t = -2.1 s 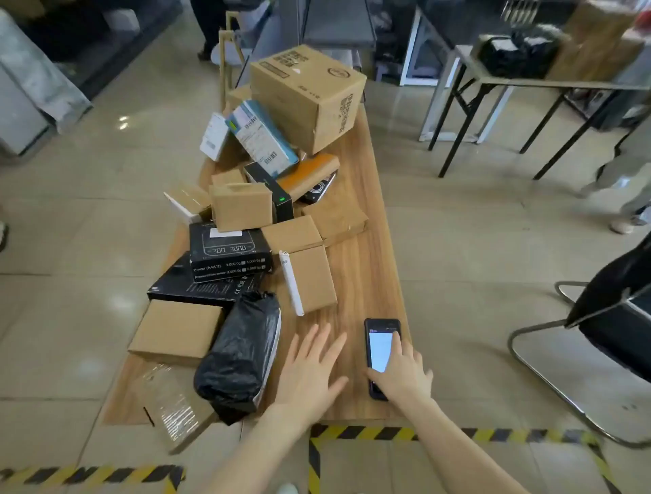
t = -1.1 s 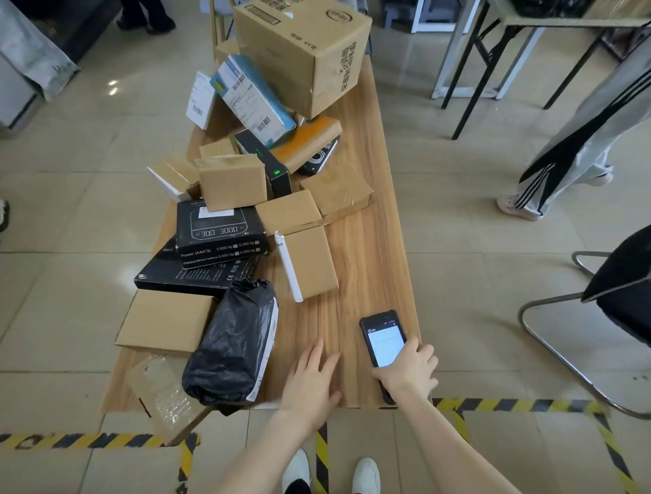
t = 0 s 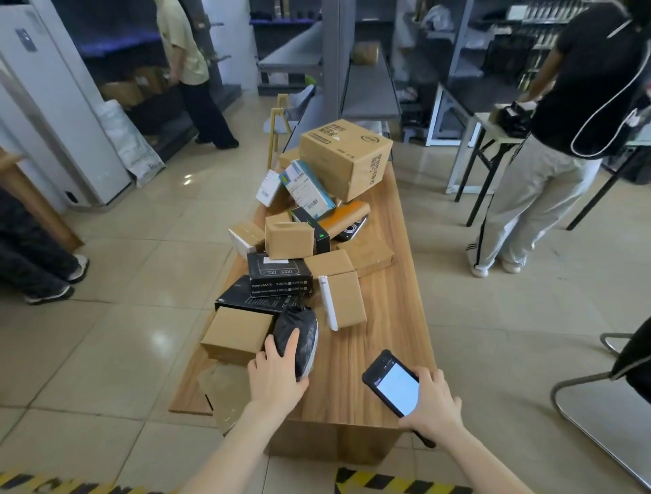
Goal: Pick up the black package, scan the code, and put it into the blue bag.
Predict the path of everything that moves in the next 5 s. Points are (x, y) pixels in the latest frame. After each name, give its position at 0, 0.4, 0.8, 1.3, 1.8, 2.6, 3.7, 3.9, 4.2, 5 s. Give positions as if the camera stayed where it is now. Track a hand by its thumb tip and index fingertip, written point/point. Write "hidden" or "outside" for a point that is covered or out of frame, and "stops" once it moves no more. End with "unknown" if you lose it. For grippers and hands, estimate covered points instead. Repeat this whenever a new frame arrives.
black handheld scanner: (398, 388) (413, 384) (440, 409) (440, 401) (455, 391) (457, 407) (230, 456) outside outside outside
black plastic package: (294, 341) (338, 361) (366, 383) (356, 363) (366, 378) (363, 384) outside outside outside outside
left hand: (309, 370)/(291, 325) (334, 360)/(319, 321) (358, 380)/(354, 344) (376, 405)/(346, 355) (349, 404)/(361, 355) (348, 405)/(362, 360) outside outside outside outside
right hand: (390, 417)/(411, 368) (407, 415)/(427, 364) (430, 442)/(453, 392) (438, 435)/(454, 383) (465, 429)/(460, 363) (468, 445)/(460, 378) outside/(238, 418) outside outside outside

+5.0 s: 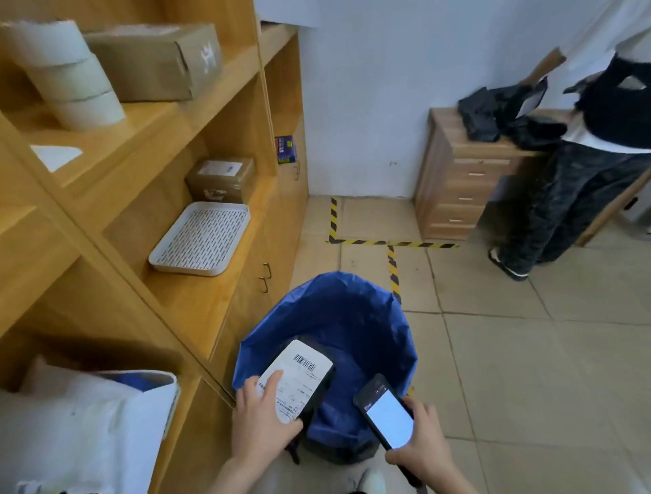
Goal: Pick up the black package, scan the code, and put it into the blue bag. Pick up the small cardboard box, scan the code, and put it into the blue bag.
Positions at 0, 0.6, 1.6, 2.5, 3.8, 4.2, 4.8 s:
black handheld scanner: (389, 418) (364, 350) (349, 384) (360, 360) hidden hidden hidden
black plastic package: (295, 381) (314, 333) (330, 358) (343, 334) hidden hidden hidden
left hand: (301, 420)/(279, 370) (320, 353)/(302, 327) (334, 375)/(323, 352) (339, 344)/(336, 333) outside unknown
right hand: (386, 461)/(396, 401) (354, 365)/(373, 346) (340, 392)/(358, 383) (349, 372)/(370, 359) unknown

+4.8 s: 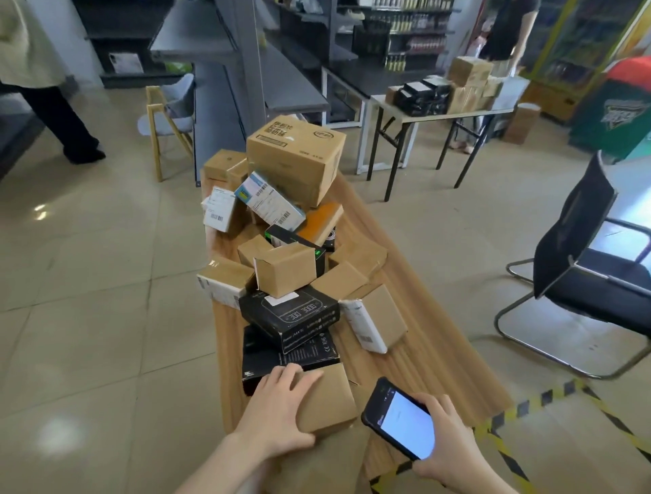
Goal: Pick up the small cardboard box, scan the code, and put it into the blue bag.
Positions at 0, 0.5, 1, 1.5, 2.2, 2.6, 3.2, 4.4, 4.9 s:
black handheld scanner: (405, 423) (455, 417) (449, 433) (437, 430) (440, 414) (435, 415) (400, 441) hidden hidden
small cardboard box: (317, 400) (361, 417) (367, 437) (364, 464) (358, 444) (348, 449) outside hidden hidden
left hand: (316, 436)/(321, 369) (380, 480)/(359, 408) (350, 457)/(332, 384) outside/(335, 435) (346, 465)/(335, 399) (333, 474)/(325, 405) outside/(255, 475) unknown
right hand: (400, 459)/(408, 392) (462, 455)/(454, 386) (464, 471)/(446, 398) (448, 469)/(430, 394) (457, 437)/(426, 375) (453, 439)/(423, 379) (425, 478)/(384, 405) unknown

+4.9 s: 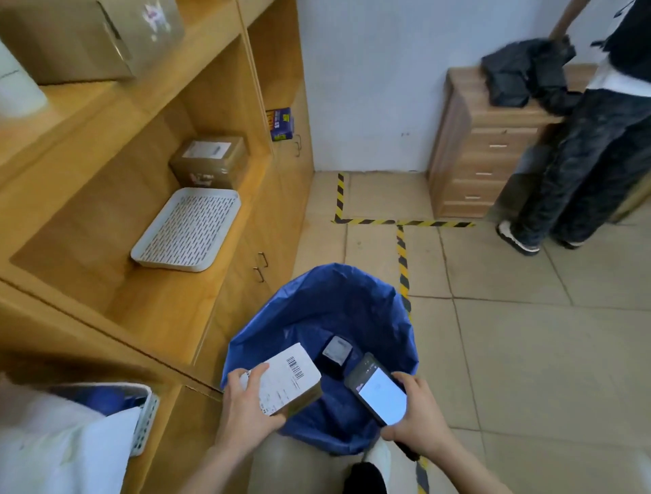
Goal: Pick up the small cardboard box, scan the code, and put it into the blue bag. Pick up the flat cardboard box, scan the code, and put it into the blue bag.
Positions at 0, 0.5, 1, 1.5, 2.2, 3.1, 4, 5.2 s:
black handheld scanner: (380, 394) (358, 352) (350, 364) (352, 370) (358, 355) outside hidden hidden
small cardboard box: (284, 381) (307, 362) (315, 357) (331, 347) (344, 337) stops
left hand: (285, 419)/(266, 365) (314, 371)/(293, 346) (319, 364)/(306, 344) (334, 356)/(322, 336) (323, 350)/(324, 333) outside unknown
right hand: (382, 435)/(389, 376) (349, 370)/(370, 348) (340, 374)/(359, 363) (342, 378)/(360, 368) (346, 364)/(369, 353) outside unknown

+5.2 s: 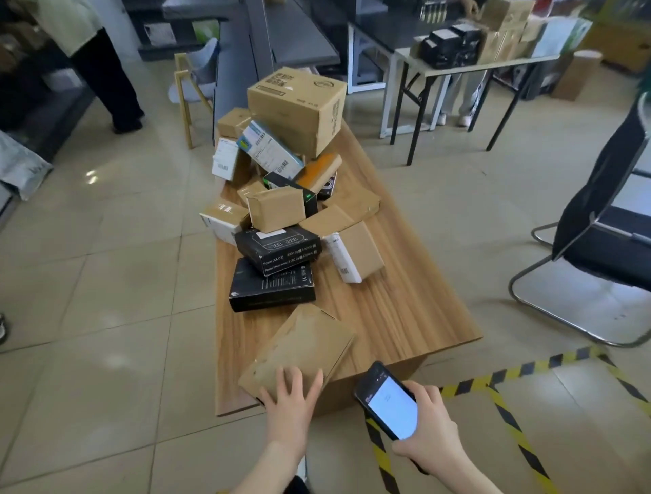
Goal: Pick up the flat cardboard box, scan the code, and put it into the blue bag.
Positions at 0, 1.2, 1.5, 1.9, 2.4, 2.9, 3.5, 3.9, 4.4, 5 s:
black handheld scanner: (392, 406) (353, 386) (340, 385) (313, 355) (301, 355) (290, 363) outside outside outside outside
flat cardboard box: (297, 355) (281, 346) (276, 345) (267, 363) (264, 361) (239, 383) outside outside outside outside
left hand: (289, 424)/(315, 367) (274, 383)/(246, 335) (289, 402)/(239, 338) (245, 421)/(224, 342) (238, 414)/(226, 335) (216, 448)/(208, 370) outside outside outside outside
right hand: (383, 445)/(401, 381) (344, 419)/(369, 362) (337, 418)/(348, 356) (324, 373)/(311, 324) (316, 373)/(299, 324) (293, 394)/(295, 336) outside outside outside outside

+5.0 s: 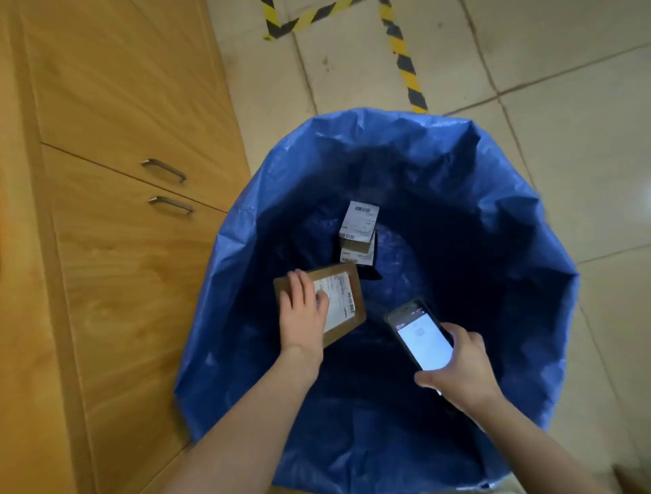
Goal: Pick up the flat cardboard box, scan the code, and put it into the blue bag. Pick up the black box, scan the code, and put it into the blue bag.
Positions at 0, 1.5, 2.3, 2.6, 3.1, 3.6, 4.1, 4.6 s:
black handheld scanner: (424, 342) (461, 322) hidden hidden hidden hidden hidden hidden
flat cardboard box: (324, 304) (321, 234) hidden hidden hidden hidden hidden hidden
left hand: (319, 342)/(316, 287) (327, 282)/(344, 237) unknown
right hand: (415, 378)/(439, 323) (450, 368)/(481, 295) unknown

